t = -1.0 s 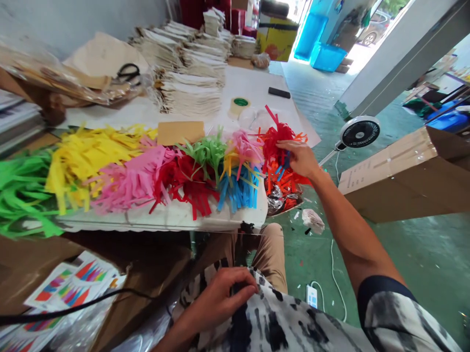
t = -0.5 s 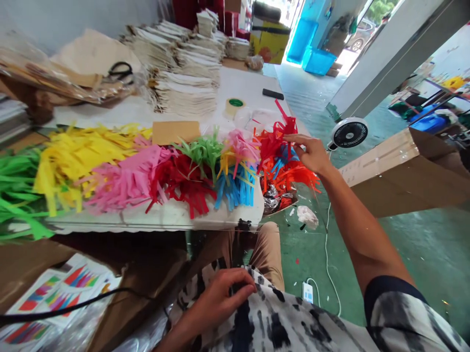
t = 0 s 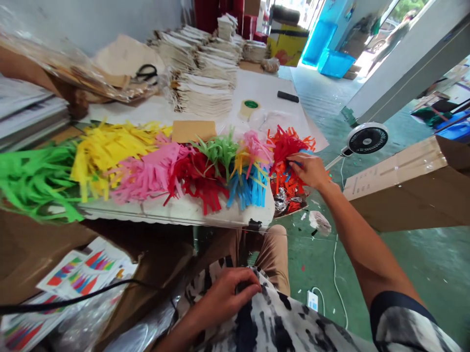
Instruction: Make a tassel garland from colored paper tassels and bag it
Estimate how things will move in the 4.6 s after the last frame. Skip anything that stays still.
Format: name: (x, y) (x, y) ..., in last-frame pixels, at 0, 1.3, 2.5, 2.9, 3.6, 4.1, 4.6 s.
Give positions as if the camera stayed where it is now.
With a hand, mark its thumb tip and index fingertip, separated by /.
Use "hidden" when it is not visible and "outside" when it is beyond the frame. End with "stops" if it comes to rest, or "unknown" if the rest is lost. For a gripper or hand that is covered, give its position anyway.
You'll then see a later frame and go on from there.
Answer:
bundle of white strings: (140, 329) (140, 329) (127, 347) (130, 345) outside outside outside
left hand: (260, 287)/(260, 295) (54, 346)/outside (113, 349)/(111, 334) (112, 346)/(110, 333) unknown
right hand: (291, 163)/(284, 159) (224, 234)/(220, 235) (135, 348)/(138, 344) (147, 335)/(147, 335) outside/(135, 344) (174, 341)/(186, 338) (282, 276)/(282, 287)

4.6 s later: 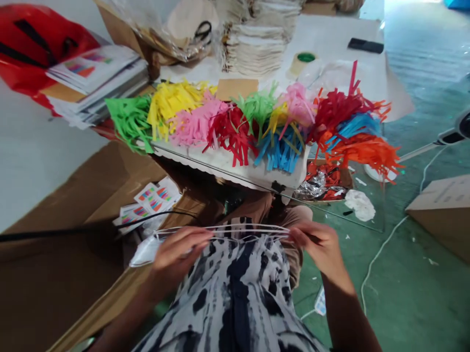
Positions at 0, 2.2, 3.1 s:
bundle of white strings: (153, 247) (176, 248) (159, 248)
white garland string: (246, 230) (239, 245) (305, 277)
left hand: (203, 244)/(210, 239) (168, 245)/(175, 248) (246, 250)/(239, 259)
right hand: (293, 232)/(291, 243) (298, 241)/(293, 243) (369, 265)/(367, 272)

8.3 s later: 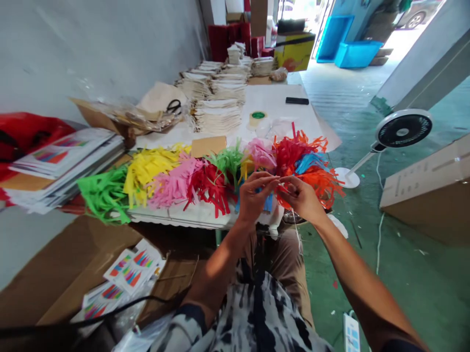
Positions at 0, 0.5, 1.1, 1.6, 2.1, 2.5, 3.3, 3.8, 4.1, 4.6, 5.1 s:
white garland string: (295, 221) (292, 227) (295, 208) (299, 205) (301, 199) (301, 210) (303, 214) (307, 220) (306, 215) (304, 201) (309, 196)
orange paper tassel: (285, 198) (272, 211) (284, 243) (283, 238) (277, 236) (281, 234) (281, 235) (279, 240) (275, 243) (288, 239) (289, 234)
left hand: (279, 180)/(278, 177) (280, 174)/(278, 176) (292, 203)/(292, 202) (289, 206)/(285, 206) (292, 205)/(284, 204) (298, 210)/(289, 207) (301, 218)/(291, 203) (308, 229)/(300, 213) (307, 222)/(298, 219) (306, 182)/(306, 183) (318, 188)/(316, 192)
right hand: (278, 191)/(277, 186) (275, 189)/(275, 196) (288, 210)/(284, 213) (287, 210)/(289, 210) (302, 204)/(297, 206) (298, 215)/(294, 223) (301, 219)/(315, 234) (303, 225)/(309, 231) (302, 219)/(300, 217) (303, 203)/(303, 209) (312, 204)/(310, 210)

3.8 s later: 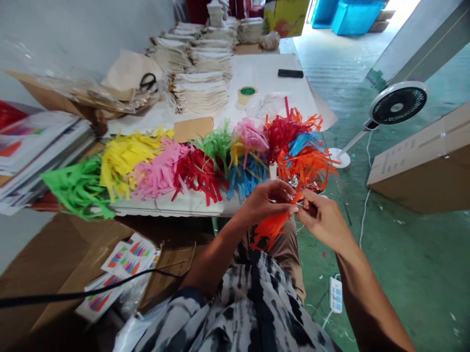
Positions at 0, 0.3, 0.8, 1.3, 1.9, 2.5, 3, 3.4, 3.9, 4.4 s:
white garland string: (300, 203) (299, 198) (297, 184) (302, 179) (310, 181) (310, 159) (293, 165) (288, 169) (284, 171) (291, 170)
orange paper tassel: (272, 225) (268, 228) (281, 223) (282, 218) (284, 221) (296, 210) (282, 213) (276, 216) (272, 219) (271, 218)
blue paper tassel: hidden hidden hidden (308, 141) (309, 138) (310, 147) (276, 181) (272, 186) (269, 186) (273, 186)
left hand: (301, 213)/(293, 197) (300, 206)/(291, 203) (300, 164)/(299, 165) (311, 170)/(309, 174) (297, 139)/(293, 145) (298, 145)/(299, 146) (296, 154)/(294, 150) (288, 159)/(284, 160) (282, 160)/(277, 162) (277, 167)/(274, 167)
right hand: (296, 208)/(302, 213) (295, 202)/(293, 200) (297, 186)/(296, 192) (305, 187)/(303, 193) (308, 185)/(305, 191) (315, 170)/(311, 170) (293, 165)/(291, 170) (289, 170)/(287, 175) (284, 173)/(283, 178) (289, 173)/(289, 178)

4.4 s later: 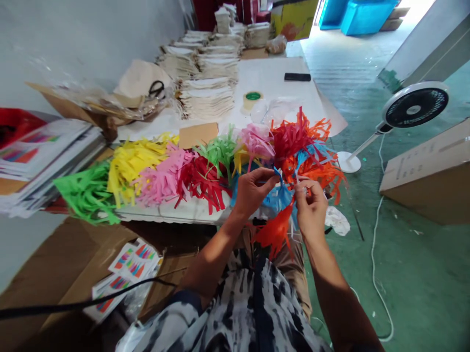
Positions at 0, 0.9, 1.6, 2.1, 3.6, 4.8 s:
white garland string: (297, 181) (284, 184) (287, 187) (291, 179) (311, 166) (299, 175)
orange paper tassel: (275, 232) (279, 230) (281, 234) (284, 235) (288, 227) (293, 226)
blue paper tassel: (278, 198) (266, 203) (272, 205) (273, 211) (276, 207) (278, 212)
dark red paper tassel: hidden hidden hidden (289, 139) (291, 157) (284, 188)
left hand: (282, 178)/(279, 177) (276, 179)/(273, 180) (286, 182)/(284, 171) (286, 176)/(283, 178) (296, 180)/(292, 172) (297, 183)/(292, 185)
right hand: (295, 185)/(295, 188) (286, 187)/(285, 189) (286, 190)/(288, 194) (288, 188)/(296, 184) (306, 173)/(305, 174) (297, 180)/(296, 181)

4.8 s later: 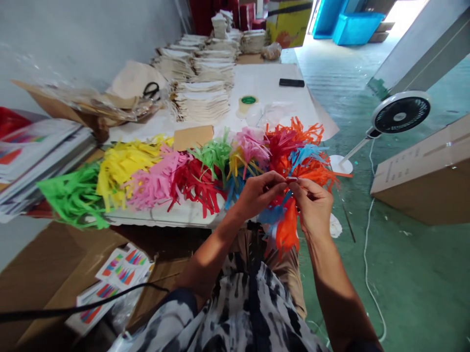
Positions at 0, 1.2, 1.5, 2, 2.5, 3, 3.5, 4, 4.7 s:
white garland string: (292, 179) (279, 176) (272, 177) (272, 182) (276, 185) (272, 189) (287, 169) (283, 165) (288, 165)
orange paper tassel: (287, 229) (278, 232) (278, 232) (282, 234) (284, 235) (282, 235) (279, 231) (276, 228) (286, 227)
blue paper tassel: (272, 215) (266, 222) (263, 222) (264, 224) (267, 224) (269, 227) (266, 218) (251, 203) (254, 208)
dark red paper tassel: (278, 192) (262, 204) (262, 203) (262, 194) (264, 202) (265, 200) (261, 197) (256, 180) (249, 184)
left hand: (290, 186)/(286, 188) (272, 182)/(268, 188) (271, 180)/(269, 185) (264, 168)/(262, 177) (275, 183)/(270, 181) (278, 196)/(274, 180) (276, 199)/(276, 192) (252, 166)/(247, 161) (249, 145)/(254, 136)
right hand: (290, 183)/(290, 185) (277, 186)/(280, 192) (274, 184)/(277, 191) (273, 189)/(270, 191) (273, 188)/(275, 190) (273, 193)/(274, 191) (290, 169)/(290, 174) (287, 165)/(285, 171) (295, 164)/(293, 169)

